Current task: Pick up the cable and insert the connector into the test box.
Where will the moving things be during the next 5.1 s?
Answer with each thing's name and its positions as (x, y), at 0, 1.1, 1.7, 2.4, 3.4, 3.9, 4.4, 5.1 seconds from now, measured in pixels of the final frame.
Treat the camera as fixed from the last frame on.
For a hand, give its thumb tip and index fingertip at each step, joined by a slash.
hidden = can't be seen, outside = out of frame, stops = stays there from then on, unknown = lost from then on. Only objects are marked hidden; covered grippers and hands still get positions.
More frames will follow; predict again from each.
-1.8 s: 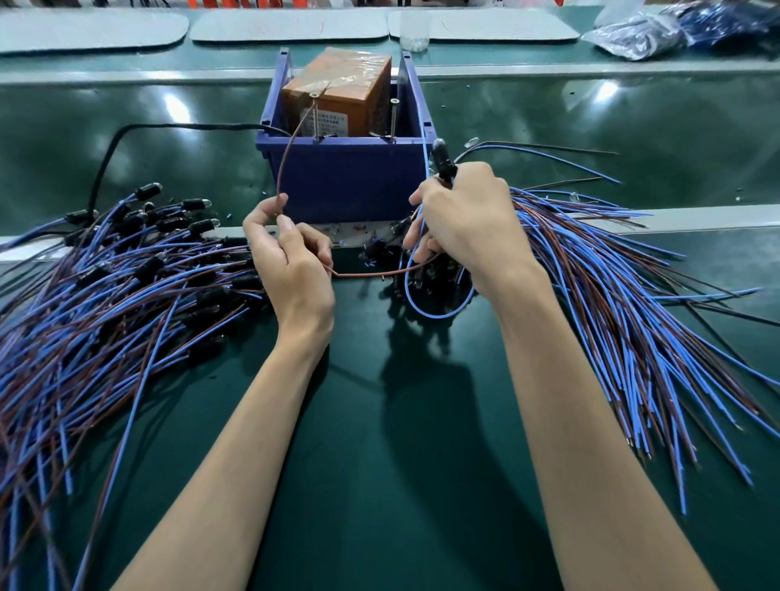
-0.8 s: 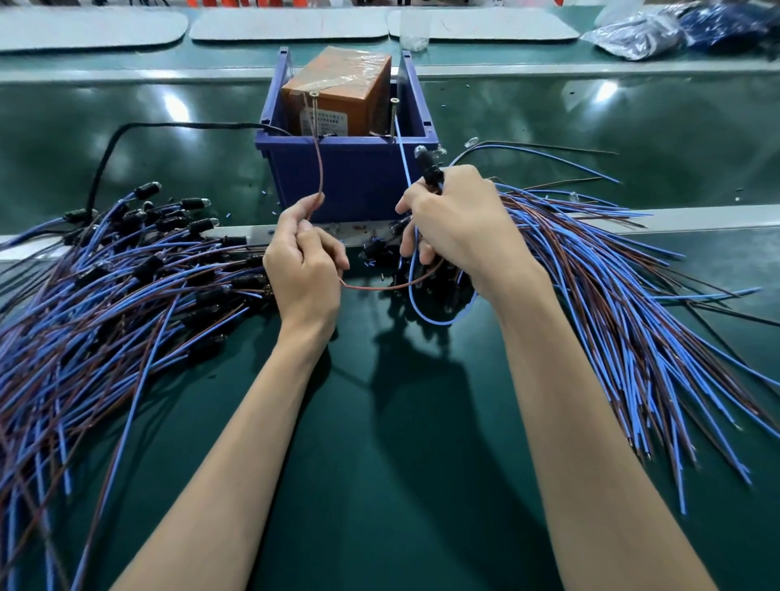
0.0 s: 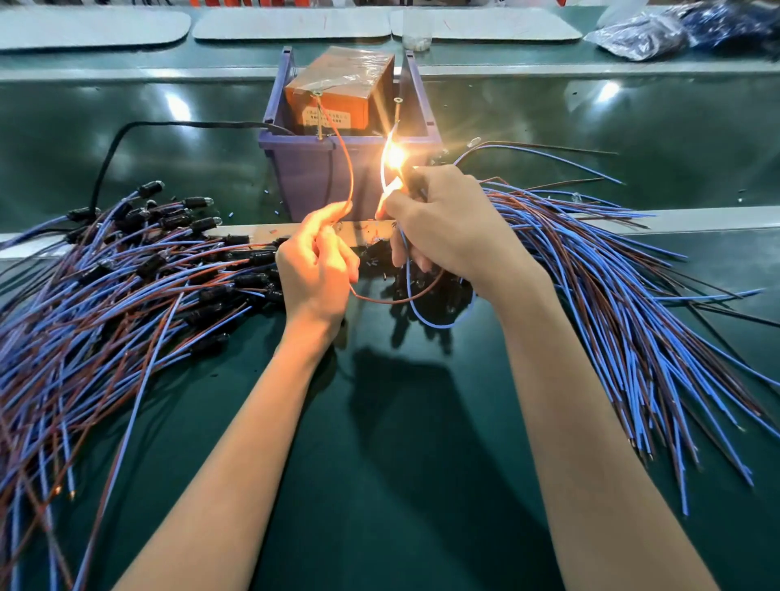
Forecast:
blue and brown cable with black lamp connector: (409, 296) (429, 322) (424, 254) (539, 238) hidden hidden hidden hidden
blue and brown cable with black lamp connector: hidden hidden hidden hidden hidden hidden (290, 237) (353, 245)
left hand: (321, 225)/(346, 203) (323, 224)/(353, 236) (344, 237)/(371, 257) (329, 228)/(371, 265) (372, 237)/(376, 269) unknown
right hand: (391, 206)/(390, 226) (428, 134)/(448, 187) (533, 124)/(524, 140) (636, 117)/(609, 89) (383, 208)/(347, 175) (280, 263)/(290, 275) (381, 100)/(378, 133) (394, 126)/(390, 177)

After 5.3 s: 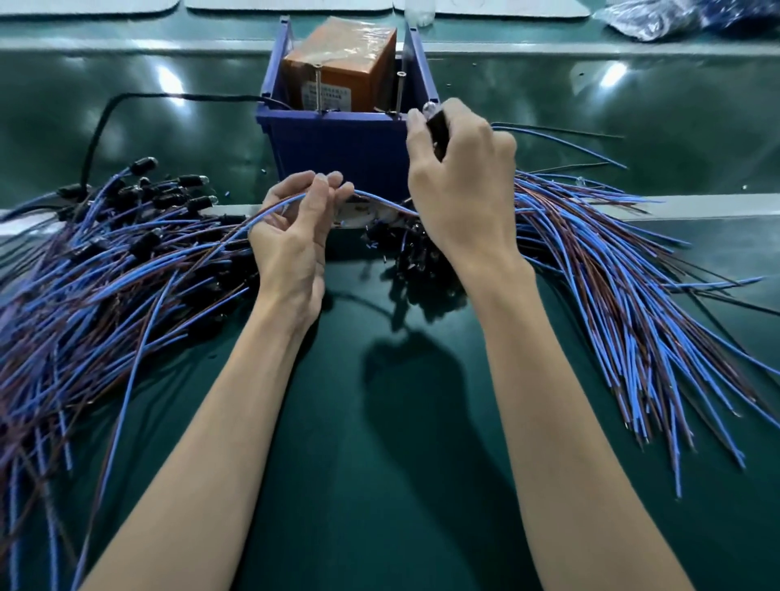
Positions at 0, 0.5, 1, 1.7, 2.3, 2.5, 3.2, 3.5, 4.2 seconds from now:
blue and brown cable with black lamp connector: (363, 195) (381, 274) (380, 266) (398, 266) (402, 283) (401, 285) (397, 287) (399, 287) (399, 329)
left hand: (321, 181)/(316, 179) (347, 189)/(369, 214) (333, 189)/(359, 205) (313, 188)/(335, 188) (348, 207)/(366, 237) (356, 214)/(369, 243) (372, 231)/(377, 254) (369, 230)/(381, 252) (314, 184)/(386, 220)
right hand: (414, 107)/(424, 142) (353, 156)/(357, 172) (372, 157)/(381, 172) (425, 151)/(410, 145) (403, 162)/(388, 179) (390, 161)/(378, 182) (379, 177)/(371, 191) (377, 168)/(366, 187) (373, 152)/(399, 217)

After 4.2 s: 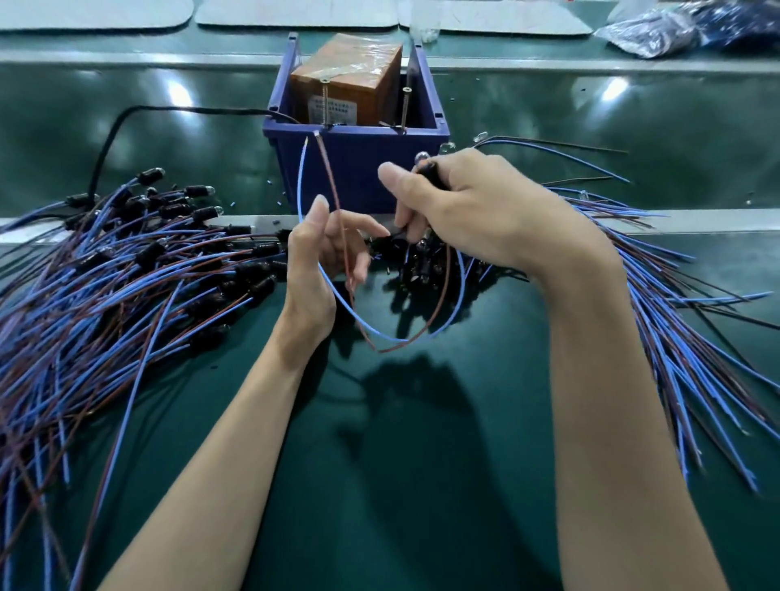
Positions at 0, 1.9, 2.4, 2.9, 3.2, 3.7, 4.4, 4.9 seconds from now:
blue and brown cable with black lamp connector: hidden hidden hidden (307, 242) (354, 230) (386, 208) (405, 297) (402, 292)
right hand: (378, 165)/(403, 229) (269, 284)/(254, 281) (262, 281)/(241, 279) (383, 102)/(385, 149) (457, 92)/(438, 133) (488, 94)/(479, 134) (379, 198)/(385, 214) (377, 198)/(390, 208)

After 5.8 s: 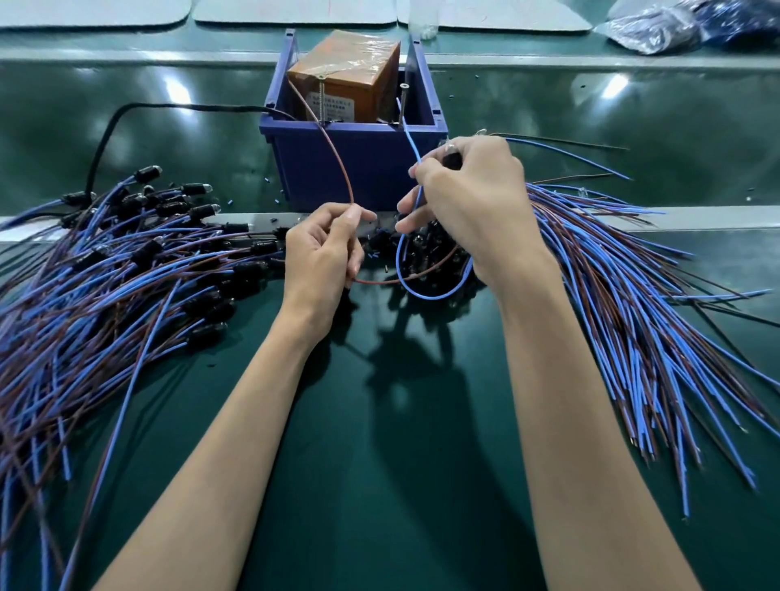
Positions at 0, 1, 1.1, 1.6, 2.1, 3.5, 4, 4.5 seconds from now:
blue and brown cable with black lamp connector: (403, 280) (402, 298) (400, 297) (400, 298) (401, 299) (416, 272) (474, 198) (535, 120)
left hand: (350, 205)/(373, 220) (384, 220)/(395, 251) (384, 219)/(400, 252) (388, 224)/(398, 257) (388, 220)/(408, 254) (291, 192)/(349, 274) (274, 196)/(350, 267) (287, 193)/(349, 269)
right hand: (426, 172)/(413, 182) (385, 206)/(374, 212) (383, 207)/(372, 213) (371, 209)/(361, 217) (367, 208)/(363, 218) (531, 119)/(514, 162) unknown

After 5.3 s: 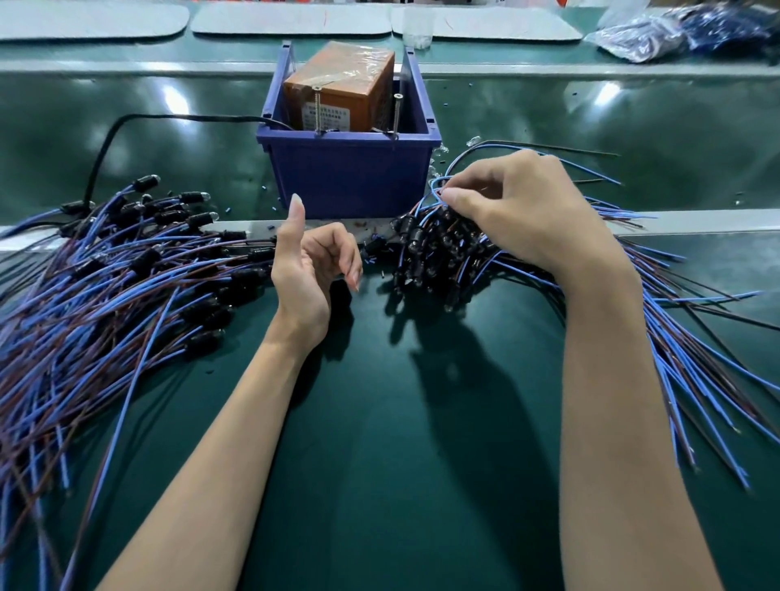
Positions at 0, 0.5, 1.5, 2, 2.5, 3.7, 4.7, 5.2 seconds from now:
blue and brown cable with black lamp connector: (487, 189) (477, 167) (484, 187) hidden hidden hidden hidden hidden
blue and brown cable with black lamp connector: hidden hidden hidden hidden hidden (225, 227) (351, 207) (366, 232)
left hand: (302, 203)/(348, 272) (304, 203)/(349, 274) (304, 200)/(350, 271) (374, 248)/(377, 283) (393, 237)/(381, 276) (334, 222)/(351, 224) (318, 196)/(320, 197) (336, 202)/(351, 206)
right hand: (445, 190)/(437, 192) (482, 175)/(482, 207) (470, 154)/(486, 188) (323, 157)/(332, 170) (258, 274)/(237, 231) (338, 119)/(345, 129) (413, 108)/(406, 146) (366, 127)/(364, 166)

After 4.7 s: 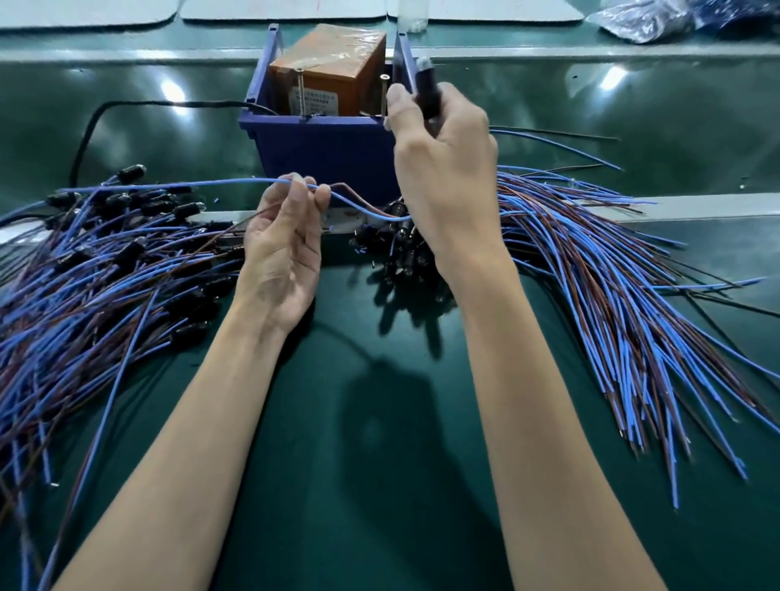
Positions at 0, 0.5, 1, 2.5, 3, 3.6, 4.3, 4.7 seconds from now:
blue and brown cable with black lamp connector: (335, 194) (351, 220) (366, 274) (366, 297) (366, 288) (381, 299) (378, 309) (373, 311)
left hand: (302, 183)/(303, 183) (320, 189)/(335, 193) (338, 209)/(357, 214) (294, 204)/(305, 220) (297, 191)/(326, 183) (313, 205)/(343, 212) (342, 229)/(347, 264) (333, 233)/(329, 248)
right hand: (396, 87)/(388, 127) (347, 108)/(346, 150) (314, 179)/(324, 195) (341, 179)/(355, 178) (372, 164)/(373, 173) (379, 176)/(374, 205) (340, 184)/(343, 205) (315, 175)/(319, 197)

